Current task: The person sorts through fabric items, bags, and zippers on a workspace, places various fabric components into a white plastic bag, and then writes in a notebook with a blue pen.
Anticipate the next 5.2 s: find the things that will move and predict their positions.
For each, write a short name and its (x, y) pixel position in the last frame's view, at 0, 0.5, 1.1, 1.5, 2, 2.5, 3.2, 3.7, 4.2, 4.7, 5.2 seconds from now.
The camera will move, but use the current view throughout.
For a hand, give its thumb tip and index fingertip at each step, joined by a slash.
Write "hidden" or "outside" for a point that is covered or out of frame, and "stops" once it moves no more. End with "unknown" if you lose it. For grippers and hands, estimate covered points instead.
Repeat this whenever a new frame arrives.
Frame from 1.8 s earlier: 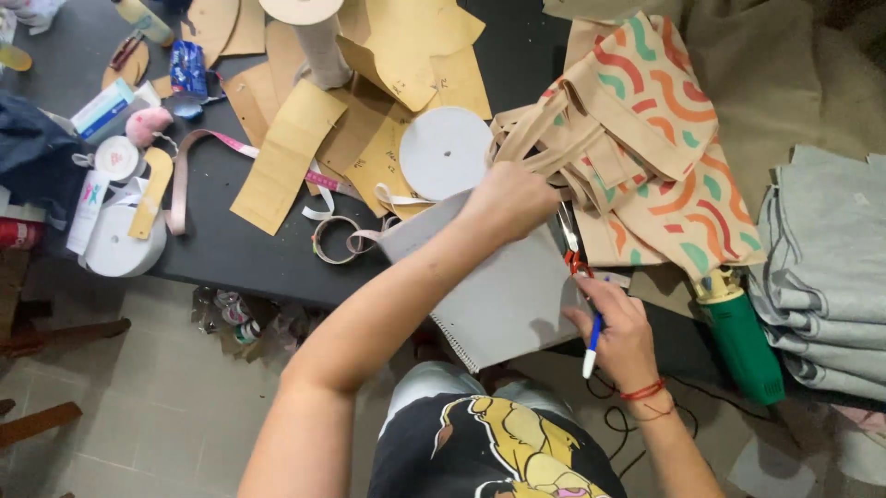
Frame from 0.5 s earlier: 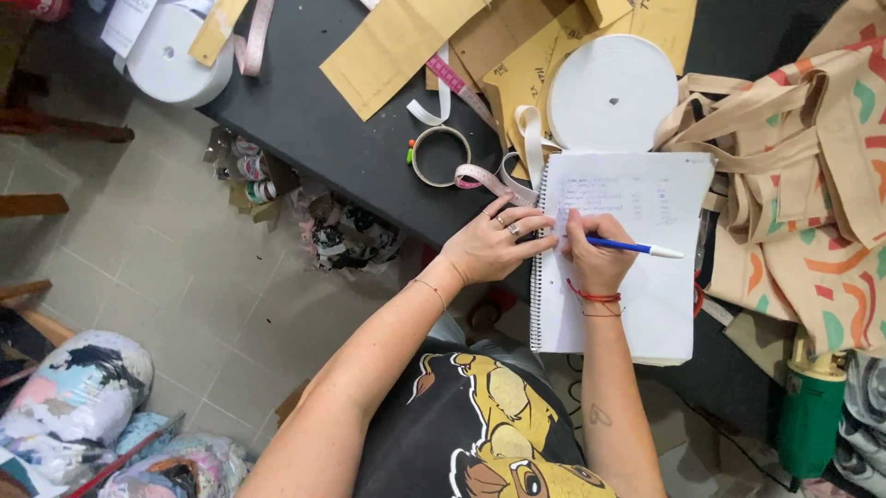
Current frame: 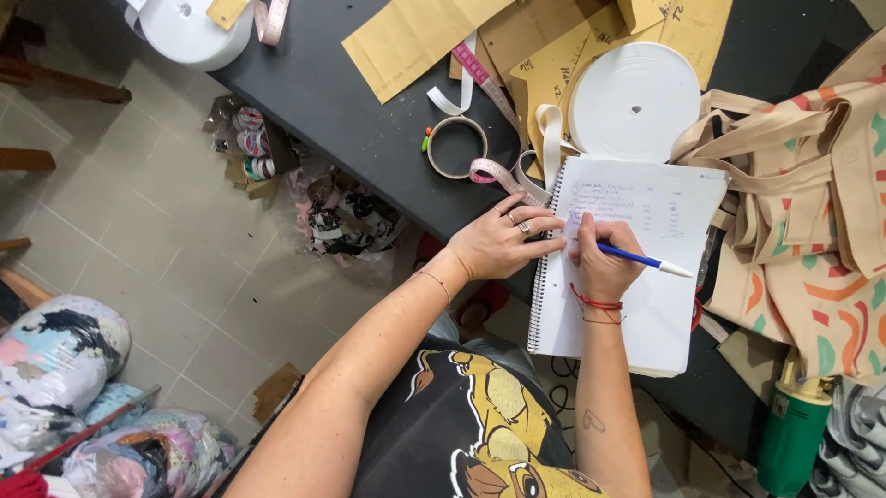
blue pen with white cap: (641, 260) (642, 260) (645, 261) (658, 266) (656, 259) (657, 263) (663, 263) (688, 295) outside outside outside
bundle of folded gray fabric: (858, 443) (858, 443) (858, 443) (858, 443) (858, 443) (858, 443) (858, 443) (858, 443) (858, 443) outside outside
left hand: (533, 241)/(564, 239) (533, 244)/(561, 242) (533, 244)/(561, 242) (531, 245)/(560, 243) (530, 243)/(560, 241) (532, 244)/(561, 241) (532, 243)/(563, 241) (556, 249)/(589, 252) outside outside outside
right hand: (585, 207)/(583, 236) (591, 210)/(586, 239) (597, 212)/(591, 240) (606, 215)/(603, 240) (604, 211)/(599, 239) (608, 211)/(602, 238) (621, 215)/(611, 240) (671, 253)/(659, 257) outside outside outside

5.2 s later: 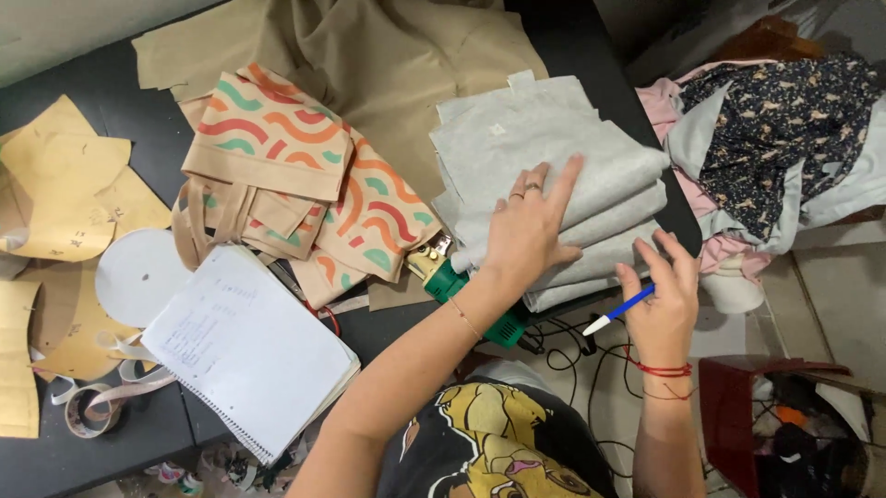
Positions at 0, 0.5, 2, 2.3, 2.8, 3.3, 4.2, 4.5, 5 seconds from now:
blue pen with white cap: (622, 308) (620, 327) (653, 339) (539, 371) (215, 329) (209, 337) (222, 327) stops
bundle of folded gray fabric: (547, 166) (492, 130) (517, 177) (241, 318) stops
left hand: (580, 246)/(567, 156) (490, 160)/(445, 113) (542, 250)/(537, 151) (475, 338)/(489, 294) (201, 392)/(170, 373) stops
right hand: (614, 264)/(633, 243) (611, 286)/(633, 255) (651, 290)/(651, 280) (534, 364)/(526, 327) (179, 357)/(201, 359) (181, 359)/(202, 366) (195, 345)/(213, 355) (199, 341)/(215, 352) (203, 339)/(218, 351)

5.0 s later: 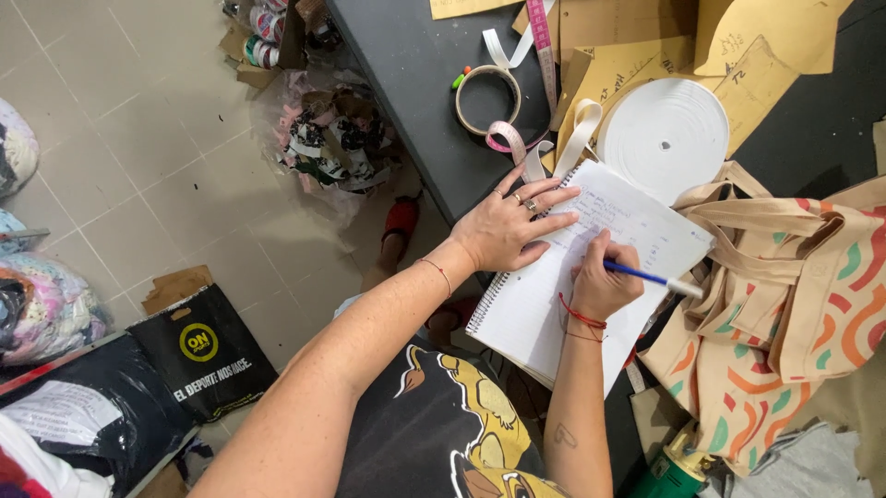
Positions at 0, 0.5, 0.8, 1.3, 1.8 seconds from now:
blue pen with white cap: (648, 277) (656, 282) (655, 281) (680, 298) (614, 279)
right hand: (607, 230)/(595, 251) (609, 230)/(600, 251) (613, 232)/(601, 254) (633, 240)/(623, 257) (578, 213)/(565, 238)

